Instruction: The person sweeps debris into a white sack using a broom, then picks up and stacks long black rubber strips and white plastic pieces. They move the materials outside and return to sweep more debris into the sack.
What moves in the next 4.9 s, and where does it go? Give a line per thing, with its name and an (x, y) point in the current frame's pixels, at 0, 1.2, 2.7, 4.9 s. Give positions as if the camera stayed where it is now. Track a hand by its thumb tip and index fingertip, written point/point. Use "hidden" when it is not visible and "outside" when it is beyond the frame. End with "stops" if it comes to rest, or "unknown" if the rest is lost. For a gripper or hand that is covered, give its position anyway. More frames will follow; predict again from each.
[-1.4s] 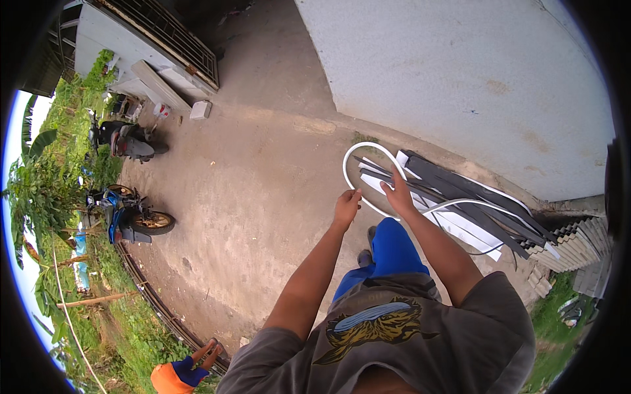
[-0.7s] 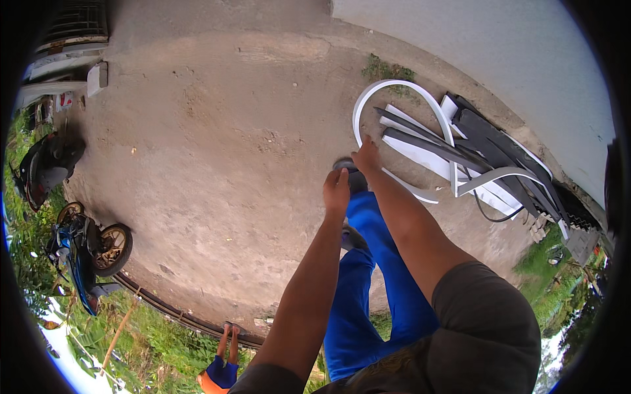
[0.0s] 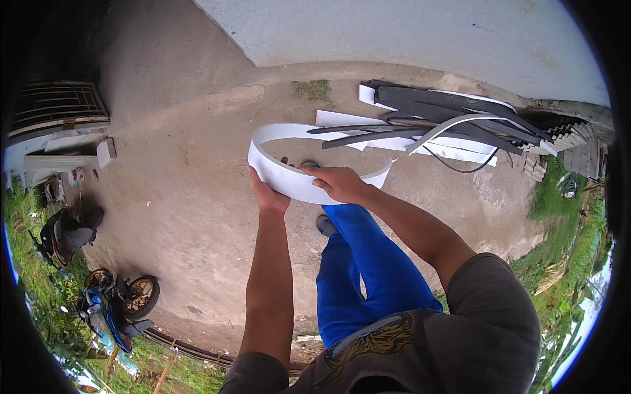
long white foam strip: (264, 167) (471, 106) hidden hidden
left hand: (251, 167)/(270, 155) (419, 105)/(409, 115) (124, 91)/(135, 94) unknown
right hand: (315, 184)/(303, 168) (507, 119)/(512, 106) (140, 80)/(141, 53) unknown

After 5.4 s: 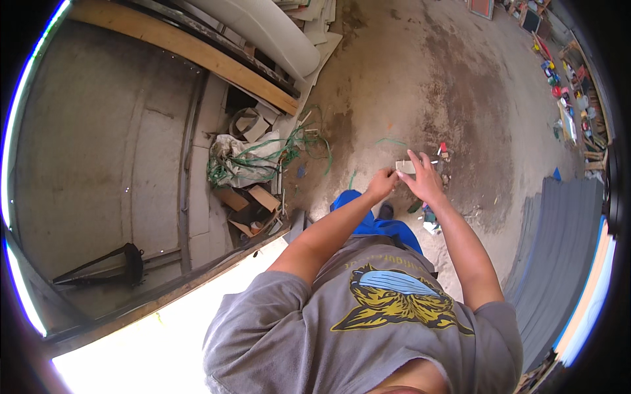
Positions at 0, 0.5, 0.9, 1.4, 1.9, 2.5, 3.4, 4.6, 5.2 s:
tangle of green plastic straps: (281, 151) (281, 151) (281, 151) (281, 151) (281, 151) (264, 165) (248, 158) (210, 166) (227, 164)
left hand: (398, 172)/(397, 176) (383, 96)/(384, 103) (335, 89)/(340, 96) (318, 130)/(321, 135) (283, 167)/(277, 181) (258, 163)/(257, 176) (241, 156)/(234, 158) (213, 183)/(212, 195) (226, 171)/(221, 175)
right hand: (402, 174)/(412, 150) (385, 90)/(387, 74) (341, 79)/(329, 68) (314, 108)/(300, 102) (287, 151)/(277, 142) (268, 168)/(264, 156) (247, 152)/(241, 152) (214, 161)/(206, 159) (239, 169)/(237, 169)

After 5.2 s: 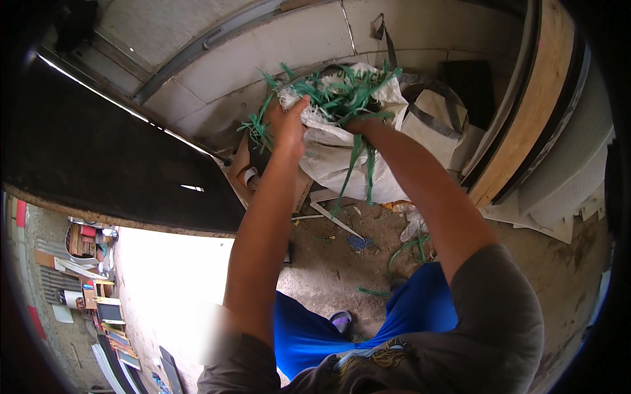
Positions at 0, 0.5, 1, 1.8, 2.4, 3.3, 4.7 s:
white woven sack: (343, 143) (348, 148) (326, 152) (339, 146) (336, 153) (337, 155) (337, 168)
tangle of green plastic straps: (340, 96) (329, 87) (319, 106) (309, 107) (309, 107) (309, 107) (283, 124)
gray rubber strip: (434, 118) (434, 118) (434, 118) (414, 92) (340, 84) (309, 94) (309, 94)
left hand: (308, 97)/(298, 89) (294, 114)/(293, 112) (250, 141)/(249, 137) (251, 158)/(250, 154) (271, 136)/(280, 136) (333, 183)/(299, 154) (296, 165)/(290, 162)
right hand: (337, 122)/(338, 118) (357, 86)/(357, 65) (310, 156)/(307, 150) (397, 96)/(401, 90) (313, 138)/(300, 128) (348, 152)/(329, 126) (311, 82)/(308, 70)

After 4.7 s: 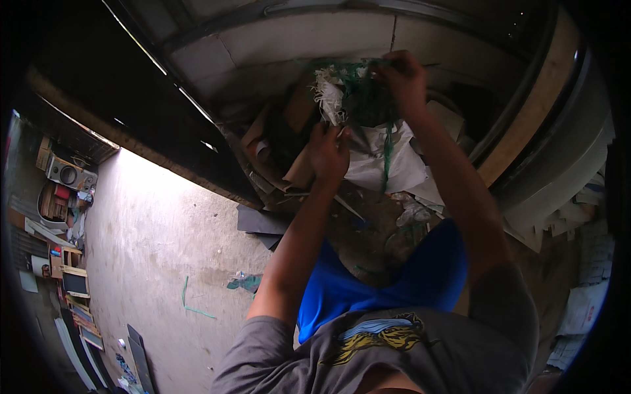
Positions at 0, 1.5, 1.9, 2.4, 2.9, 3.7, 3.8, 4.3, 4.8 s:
white woven sack: (375, 143) (373, 143) (378, 143) (372, 136) (374, 150) (378, 149) (387, 151) (441, 196) (540, 250)
tangle of green plastic straps: (365, 91) (344, 83) (354, 88) (368, 108) (361, 96) (400, 83) stops
left hand: (347, 132)/(340, 128) (331, 130)/(326, 127) (339, 136)/(333, 134) (336, 134)/(330, 133) (343, 144)/(334, 140) (349, 108)/(342, 109) (374, 101)/(366, 100) (486, 137)/(478, 120) (530, 200)/(526, 184)
right hand: (383, 68)/(382, 59) (346, 83)/(342, 63) (361, 119)/(357, 116) (374, 167)/(376, 168) (367, 113)/(372, 104) (398, 97)/(394, 88) (409, 97)/(402, 86) (478, 156)/(481, 139) (596, 237)/(596, 234)

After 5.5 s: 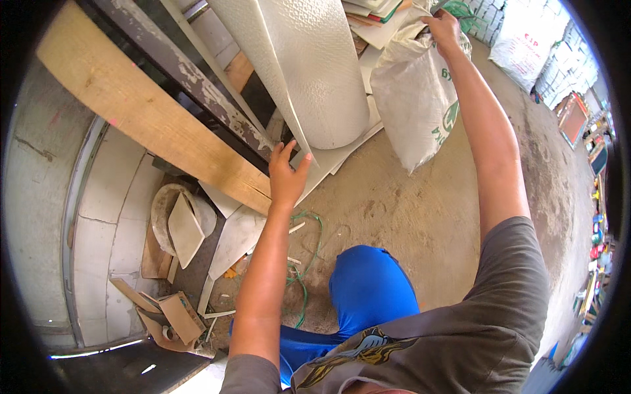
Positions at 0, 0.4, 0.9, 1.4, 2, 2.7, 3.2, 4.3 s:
white woven sack: (416, 98) (399, 93) (410, 85) stops
open cardboard box of scraps: (170, 320) (170, 320) (170, 320) (170, 320) (178, 313) (188, 312) (173, 281) (176, 299)
left hand: (309, 155)/(293, 142) (310, 159)/(295, 147) (204, 240)/(195, 253) (184, 240)/(180, 248) (189, 334)/(192, 338) (209, 332)/(195, 339) (201, 285)/(195, 291) (231, 353)/(247, 359)
right hand: (422, 15)/(425, 10) (383, 48)/(394, 41) (355, 67)/(368, 58) (224, 257)/(211, 247) (205, 302)/(201, 288) (204, 277)/(201, 268) (196, 274)/(193, 254) (232, 344)/(218, 333)

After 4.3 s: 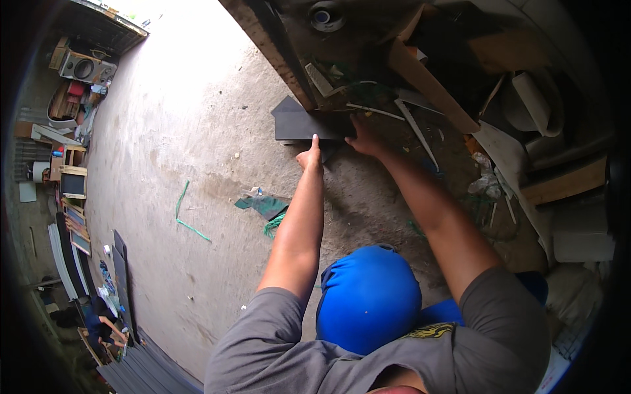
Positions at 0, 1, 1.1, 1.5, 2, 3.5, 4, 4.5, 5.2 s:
stack of black rubber pieces: (312, 124) (346, 166) (352, 163) (458, 47) (462, 60) hidden hidden hidden hidden
left hand: (316, 135)/(305, 155) (348, 189)/(348, 177) (356, 185)/(355, 173) (362, 115)/(344, 106) (400, 114)/(385, 101) unknown
right hand: (346, 138)/(353, 114) (363, 178)/(369, 156) (371, 174)/(378, 151) (473, 65)/(484, 56) (476, 77)/(484, 62) unknown

